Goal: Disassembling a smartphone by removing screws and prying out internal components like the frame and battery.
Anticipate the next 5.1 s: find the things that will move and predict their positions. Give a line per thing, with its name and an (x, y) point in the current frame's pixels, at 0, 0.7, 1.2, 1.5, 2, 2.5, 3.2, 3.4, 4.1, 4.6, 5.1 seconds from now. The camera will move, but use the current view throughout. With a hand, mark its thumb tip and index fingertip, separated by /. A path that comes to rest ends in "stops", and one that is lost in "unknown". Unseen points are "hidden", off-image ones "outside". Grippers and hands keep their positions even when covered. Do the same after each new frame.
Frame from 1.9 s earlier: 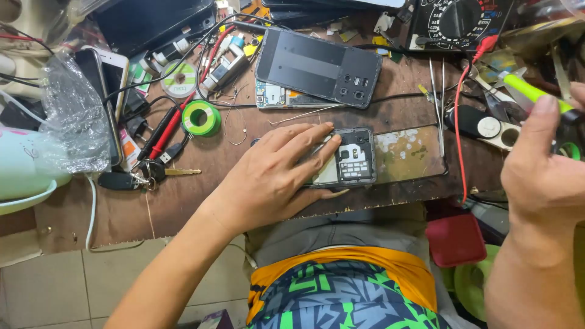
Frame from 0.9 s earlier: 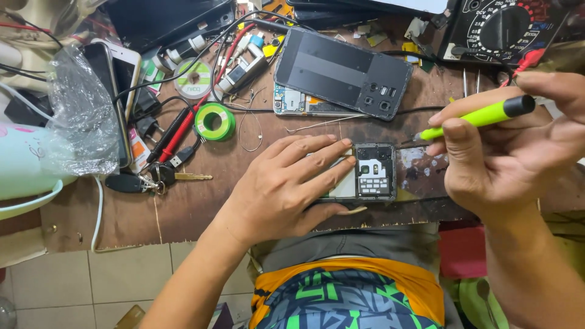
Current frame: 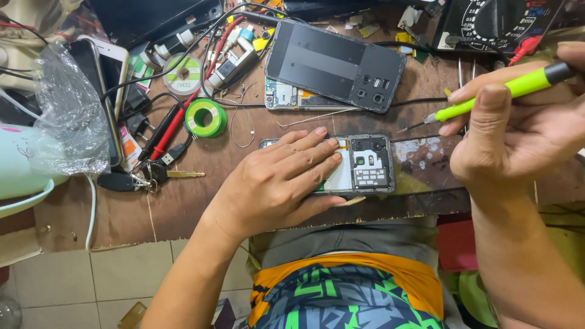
smartphone with cracked screen and no back cover: (336, 166) (336, 166) (336, 166) (336, 166) (335, 166) (335, 166) (335, 165) (336, 165) (327, 151) (336, 155) (384, 135)
neon green precision screwdriver: (484, 101) (480, 103) (479, 103) (479, 103) (479, 104) (479, 104) (478, 103) (479, 103) (433, 125) (420, 100) (420, 100)
left hand: (345, 201)/(340, 158) (346, 202)/(339, 160) (346, 202)/(339, 160) (346, 202)/(340, 159) (347, 202)/(340, 159) (346, 202)/(340, 159) (347, 201)/(340, 159) (346, 202)/(340, 159) (324, 177)/(327, 148) (327, 171)/(336, 152) (249, 148)/(286, 99)
right hand: (493, 80)/(540, 44) (491, 79)/(511, 48) (488, 81)/(519, 45) (489, 81)/(521, 44) (487, 82)/(531, 44) (486, 82)/(535, 46) (487, 82)/(531, 44) (484, 81)/(533, 45) (406, 116)/(425, 74) (394, 172)/(397, 120) (444, 131)/(444, 128)

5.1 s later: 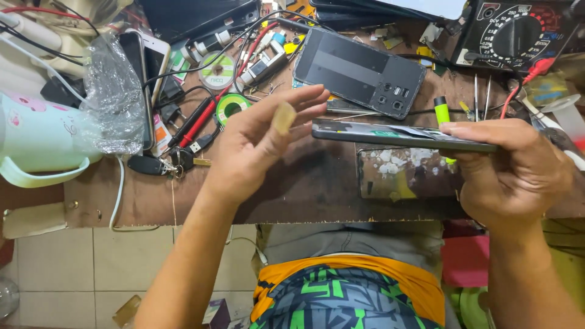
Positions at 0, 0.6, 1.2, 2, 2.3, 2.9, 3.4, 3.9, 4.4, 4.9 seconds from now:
smartphone with cracked screen and no back cover: (402, 136) (373, 137) (369, 142) (372, 142) (372, 142) stops
left hand: (289, 131)/(318, 94) (341, 172)/(300, 84) (331, 180)/(302, 87) (336, 180)/(311, 94) (336, 180)/(311, 94) (336, 180)/(313, 94) (337, 180)/(312, 94) (340, 179)/(319, 97) (344, 182)/(324, 103) (348, 181)/(324, 101)
right hand: (460, 135)/(460, 133) (446, 147)/(434, 138) (436, 151)/(429, 148) (433, 147)/(431, 147) (439, 149)/(432, 148) (442, 152)/(431, 147) (442, 152)/(431, 147) (432, 154)/(457, 133) (431, 159)/(476, 129) (427, 156)/(481, 123)

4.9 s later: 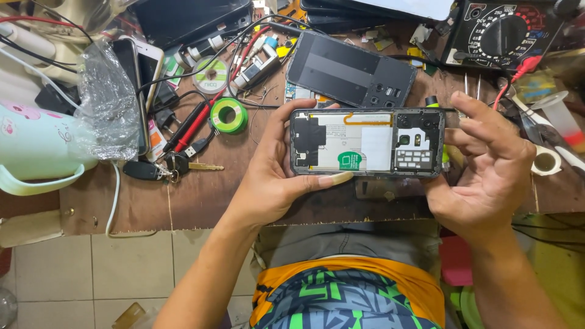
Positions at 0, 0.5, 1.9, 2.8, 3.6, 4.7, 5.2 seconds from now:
smartphone with cracked screen and no back cover: (367, 143) (368, 142) (353, 117) (356, 126) (327, 42) (283, 32) (301, 47)
left hand: (340, 182)/(314, 103) (337, 180)/(315, 105) (322, 168)/(298, 105) (306, 137)/(301, 108) (328, 3)/outside (212, 14)/outside (243, 12)/(339, 4)
right hand: (419, 155)/(469, 122) (422, 156)/(473, 127) (414, 138)/(467, 100) (420, 143)/(436, 130) (388, 153)/(391, 138) (447, 152)/(451, 151) (499, 162)/(506, 121)

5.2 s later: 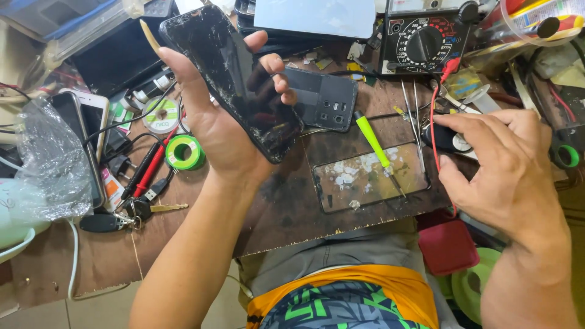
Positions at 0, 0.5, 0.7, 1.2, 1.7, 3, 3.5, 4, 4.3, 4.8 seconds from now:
smartphone with cracked screen and no back cover: (233, 82) (258, 82) (290, 97) (285, 96) (289, 97) (308, 96) (291, 99) (303, 112) (300, 109) (297, 95)
black and white folding magnifier with key ring and pin: (460, 141) (511, 124) (472, 99) (373, 53) (373, 56) (375, 74) (381, 71) (373, 86) (363, 91) (370, 92)
left hand: (165, 60)/(263, 38) (204, 59)/(296, 46) (246, 64)/(334, 55) (249, 64)/(321, 45) (257, 66)/(325, 53) (291, 86)/(340, 60) (222, 73)/(340, 55) (234, 80)/(318, 59) (223, 80)/(314, 63) (283, 63)/(329, 42)
right hand: (445, 156)/(442, 118) (480, 120)/(502, 85) (447, 102)/(466, 56) (361, 62)/(356, 16) (365, 69)/(353, 33) (374, 43)/(372, 48) (417, 25)/(420, 29) (370, 52)/(374, 53) (359, 61)/(365, 54) (364, 58)/(368, 57)

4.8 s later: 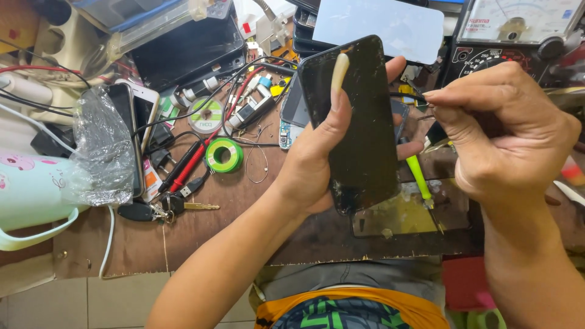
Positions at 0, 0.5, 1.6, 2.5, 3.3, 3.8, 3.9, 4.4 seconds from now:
smartphone with cracked screen and no back cover: (355, 126) (357, 139) (340, 111) (341, 101) (335, 101) (313, 115) (314, 115) (317, 104)
black and white folding magnifier with key ring and pin: (437, 135) (444, 136) (440, 134) (439, 135) (440, 135) (442, 136) (442, 137) (433, 147)
left hand: (349, 96)/(396, 73) (342, 88)/(356, 75) (259, 76)/(285, 22) (248, 83)/(276, 59) (245, 85)/(278, 65) (231, 83)/(282, 67) (231, 84)/(282, 68) (226, 90)/(270, 74)
right hand: (431, 94)/(437, 95) (435, 98)/(454, 104) (434, 98)/(450, 104) (435, 96)/(451, 105) (440, 98)/(456, 106) (444, 100)/(461, 107) (444, 100)/(460, 106) (442, 119)/(444, 125)

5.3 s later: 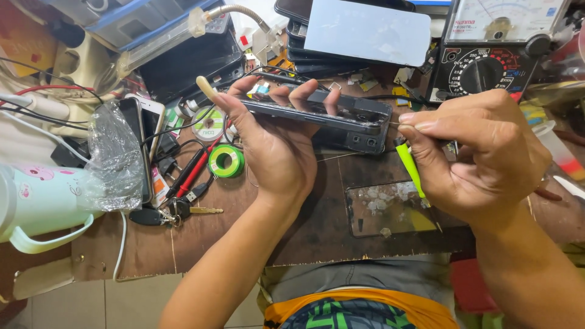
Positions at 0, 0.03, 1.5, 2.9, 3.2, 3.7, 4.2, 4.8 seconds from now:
smartphone with cracked screen and no back cover: (311, 109) (311, 109) (292, 111) (277, 134) (280, 137) (268, 139) stops
black and white folding magnifier with key ring and pin: (454, 151) (455, 151) hidden (503, 190) stops
left hand: (216, 102)/(253, 84) (215, 102)/(252, 84) (197, 101)/(240, 75) (177, 120)/(220, 62) (184, 156)/(231, 82) (163, 155)/(211, 91) (170, 153)/(220, 83) (169, 151)/(215, 85)
right hand: (408, 122)/(435, 123) (409, 122)/(435, 124) (456, 140)/(462, 135) (371, 170)/(363, 143) (371, 174)/(367, 147) (369, 184)/(365, 160) (360, 170)/(361, 148) (367, 176)/(362, 160)

